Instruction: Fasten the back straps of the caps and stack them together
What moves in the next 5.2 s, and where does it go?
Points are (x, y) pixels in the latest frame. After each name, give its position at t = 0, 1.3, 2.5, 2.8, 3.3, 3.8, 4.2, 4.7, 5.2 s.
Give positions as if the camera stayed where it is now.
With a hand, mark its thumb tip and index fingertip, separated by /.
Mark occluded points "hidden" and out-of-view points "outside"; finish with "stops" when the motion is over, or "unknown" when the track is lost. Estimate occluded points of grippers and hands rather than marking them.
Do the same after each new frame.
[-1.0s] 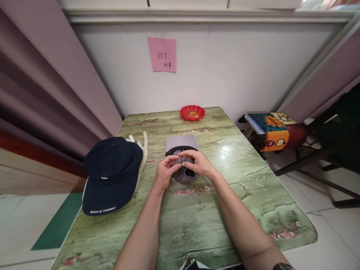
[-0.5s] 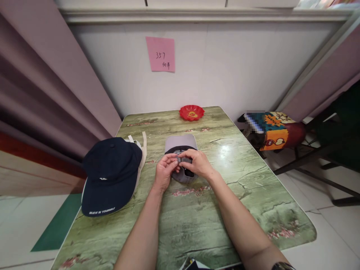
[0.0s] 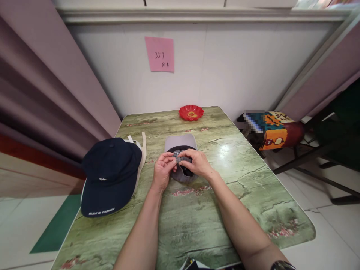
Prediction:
gray baseball cap: (181, 156) (181, 157) (181, 156) (180, 157) (181, 157) (181, 157) (182, 156) (180, 148) (182, 150)
left hand: (177, 161)/(172, 155) (175, 162)/(174, 165) (181, 168)/(180, 166) (178, 164)/(176, 169) (177, 164)/(177, 167) (159, 156)/(158, 157) (167, 158)/(165, 160) (172, 160)/(172, 151) (180, 163)/(179, 151)
right hand: (181, 162)/(178, 158) (185, 162)/(189, 167) (181, 165)/(184, 168) (182, 164)/(186, 169) (189, 161)/(191, 165) (199, 146)/(202, 148) (199, 154)/(199, 157) (188, 152)/(184, 147) (185, 158)/(183, 158)

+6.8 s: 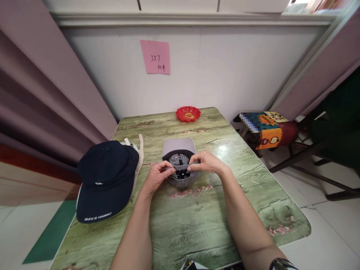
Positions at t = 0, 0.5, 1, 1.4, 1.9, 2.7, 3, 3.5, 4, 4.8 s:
gray baseball cap: (179, 161) (181, 160) (181, 160) (180, 161) (180, 161) (187, 157) (185, 160) (180, 152) (180, 157) (178, 157)
left hand: (175, 169)/(172, 170) (168, 167)/(160, 173) (160, 161)/(161, 163) (157, 164)/(157, 152) (163, 164)/(166, 157) (164, 158)/(167, 157) (170, 161)/(167, 149) (172, 160)/(166, 155) (168, 169)/(166, 165) (178, 162)/(180, 157)
right hand: (188, 169)/(191, 169) (193, 161)/(203, 165) (197, 151)/(199, 157) (206, 153)/(200, 142) (203, 158)/(191, 155) (201, 139)/(196, 138) (197, 143)/(195, 142) (195, 151)/(195, 148) (197, 161)/(195, 154) (180, 162)/(177, 157)

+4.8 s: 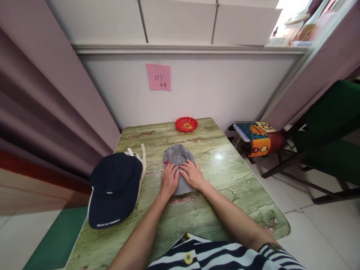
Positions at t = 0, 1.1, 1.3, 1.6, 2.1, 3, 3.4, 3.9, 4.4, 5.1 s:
gray baseball cap: (179, 167) (182, 169) (183, 166) (212, 155) (224, 152) stops
navy baseball cap: (115, 188) (115, 188) (115, 188) (115, 188) (115, 188) (115, 188) (116, 188) (117, 188) (167, 171) (180, 164)
left hand: (178, 171)/(180, 166) (168, 180)/(166, 173) (168, 180)/(166, 174) (168, 180)/(167, 174) (169, 180)/(168, 174) (164, 176)/(163, 167) (107, 162)/(97, 160) (101, 167)/(100, 167) (150, 156)/(150, 156) (157, 173)/(159, 172)
right hand: (180, 171)/(178, 166) (189, 186)/(188, 186) (189, 180)/(191, 179) (219, 168)/(221, 167) (235, 165)/(236, 164) (189, 180)/(188, 183) (189, 181)/(187, 183) (189, 181)/(188, 184) (185, 172)/(176, 183) (190, 167)/(191, 166)

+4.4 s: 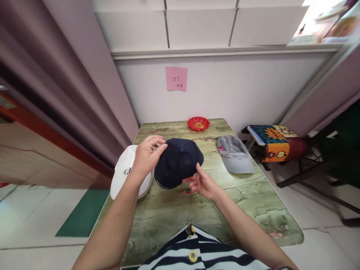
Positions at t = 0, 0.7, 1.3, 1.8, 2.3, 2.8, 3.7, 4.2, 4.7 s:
navy baseball cap: (178, 161) (190, 157) (185, 167) (188, 165) stops
left hand: (165, 144)/(165, 145) (170, 161)/(171, 161) (183, 171)/(186, 158) (179, 171)/(181, 171) (182, 170)/(182, 168) (172, 169)/(170, 167) (188, 172)/(188, 166) (179, 165)/(177, 160) (182, 163)/(178, 160)
right hand: (194, 164)/(185, 174) (200, 160)/(200, 161) (196, 168)/(199, 165) (200, 167)/(201, 161) (192, 162)/(190, 157) (206, 163)/(204, 164) (209, 157)/(209, 158) (209, 154)/(207, 154) (204, 156)/(203, 156)

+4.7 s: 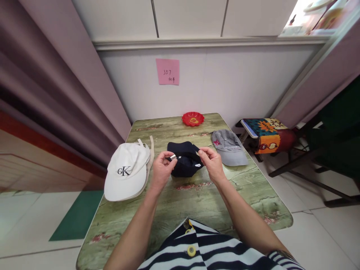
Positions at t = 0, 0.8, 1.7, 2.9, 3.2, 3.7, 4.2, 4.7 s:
left hand: (177, 159)/(173, 156) (177, 162)/(180, 159) (172, 164)/(172, 163) (181, 161)/(178, 162) (177, 160)/(178, 159) (173, 160)/(170, 160) stops
right hand: (199, 151)/(198, 151) (187, 160)/(187, 164) (188, 156)/(188, 158) (182, 163)/(182, 165) (180, 162)/(181, 165) (183, 158)/(181, 160) (181, 160)/(180, 161) (179, 161)/(178, 164)

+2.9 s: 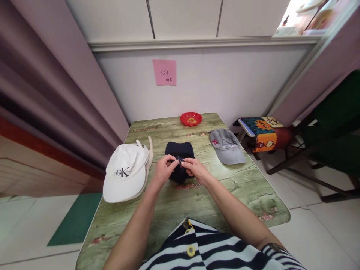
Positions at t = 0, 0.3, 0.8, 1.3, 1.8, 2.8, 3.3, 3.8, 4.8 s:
left hand: (179, 161)/(177, 162) (176, 160)/(177, 159) (171, 160)/(169, 161) (169, 161)/(167, 162) (171, 162)/(169, 162) (174, 163)/(172, 162) (175, 163)/(172, 163) (173, 163)/(171, 164) (167, 161)/(163, 160)
right hand: (181, 163)/(181, 165) (179, 161)/(180, 165) (181, 158)/(179, 159) (179, 160)/(178, 161) (177, 161)/(177, 164) (181, 160)/(181, 163) (178, 163)/(177, 161) (177, 166)/(175, 162) (191, 162)/(189, 160)

